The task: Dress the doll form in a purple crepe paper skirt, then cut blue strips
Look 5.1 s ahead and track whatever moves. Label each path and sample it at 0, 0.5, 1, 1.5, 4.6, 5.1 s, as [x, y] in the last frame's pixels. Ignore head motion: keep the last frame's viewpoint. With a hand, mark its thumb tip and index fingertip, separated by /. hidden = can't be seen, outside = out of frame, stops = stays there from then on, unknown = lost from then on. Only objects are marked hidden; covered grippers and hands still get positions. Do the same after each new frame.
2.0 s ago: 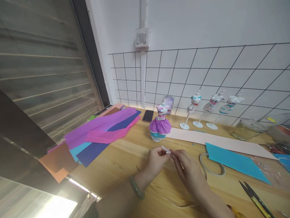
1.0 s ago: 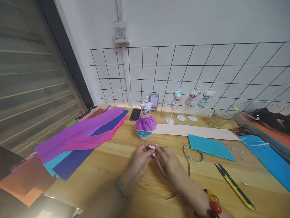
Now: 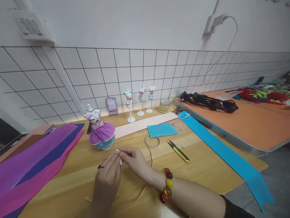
small white ribbon bow: [119, 155] [168, 139] [185, 148] [195, 144] hidden hidden
hot pink crepe paper sheet: [43, 173] [43, 173] [43, 173] [43, 173] [17, 190] [9, 195]
left hand: [119, 163]/[123, 157] [122, 164]/[128, 158] [126, 163]/[130, 160] [126, 163]/[130, 161] [50, 177]/[47, 167] [41, 178]/[38, 184]
right hand: [117, 153]/[114, 158] [168, 140]/[165, 136] [188, 150]/[183, 150] [194, 144]/[194, 146] unknown

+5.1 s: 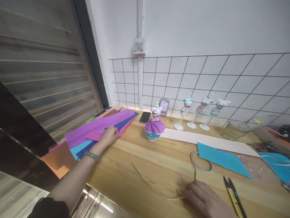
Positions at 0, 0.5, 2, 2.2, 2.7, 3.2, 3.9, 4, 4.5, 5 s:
hot pink crepe paper sheet: [111, 133] [108, 135] [169, 183] [168, 180] [165, 177] [180, 179] stops
coil of pale thin ribbon: [201, 162] [202, 160] [201, 161] [199, 160] [207, 156] [217, 160] stops
yellow and black thread snips: [234, 198] [234, 198] hidden hidden hidden [238, 204] [235, 192] [231, 188] [213, 161] [204, 155]
length of pale ribbon: hidden hidden hidden hidden hidden hidden [190, 159] [190, 159] [188, 153] [201, 152]
left hand: [119, 133]/[117, 135] [109, 137]/[104, 138] [135, 160]/[137, 166] [134, 159]/[139, 162] [127, 165]/[141, 161] [162, 159]/[162, 160] [180, 158]/[178, 160] [181, 159]/[179, 161] [180, 153]/[179, 157] [180, 151]/[178, 154]

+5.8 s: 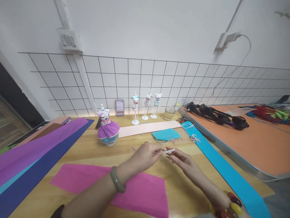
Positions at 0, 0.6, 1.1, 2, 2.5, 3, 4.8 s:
hot pink crepe paper sheet: [125, 192] [125, 192] [124, 183] [118, 170] [117, 161] [117, 163] [116, 157]
length of pale ribbon: [168, 151] [185, 147] [197, 145] [192, 140] stops
left hand: [162, 153]/[167, 153] [151, 170]/[155, 170] [125, 180]/[128, 171] [121, 163]/[121, 163] [113, 162]/[113, 158] unknown

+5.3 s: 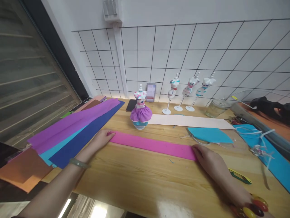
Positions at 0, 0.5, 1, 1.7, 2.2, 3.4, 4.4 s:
left hand: [116, 133]/[112, 138] [116, 133]/[115, 135] [116, 133]/[115, 134] [116, 133]/[114, 132] [114, 134]/[111, 127] [147, 160]/[150, 146] [165, 176]/[170, 155]
right hand: [194, 150]/[192, 150] [195, 149]/[191, 148] [195, 149]/[192, 149] [194, 150]/[193, 149] [196, 154]/[193, 151] [198, 152]/[193, 148] [172, 170]/[168, 152]

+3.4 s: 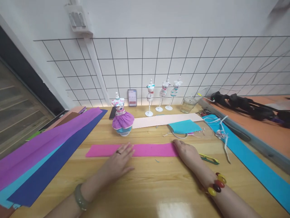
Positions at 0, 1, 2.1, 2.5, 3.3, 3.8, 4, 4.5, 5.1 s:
hot pink crepe paper sheet: [136, 150] [136, 149] [139, 152] [137, 152] [138, 149] [140, 149] [143, 151] [137, 152] [139, 151]
left hand: [133, 167]/[136, 151] [152, 178]/[155, 156] [102, 167]/[96, 153] [126, 165]/[124, 149] [126, 165]/[123, 149] [119, 152]/[122, 153] [113, 151]/[111, 156] [105, 148]/[105, 145] [132, 168]/[134, 148]
right hand: [179, 147]/[175, 144] [158, 171]/[153, 153] [160, 174]/[153, 156] [159, 173]/[153, 155] [184, 156]/[178, 153] [185, 146]/[184, 150] [186, 142]/[189, 149] [180, 142]/[181, 149] [160, 161]/[159, 145]

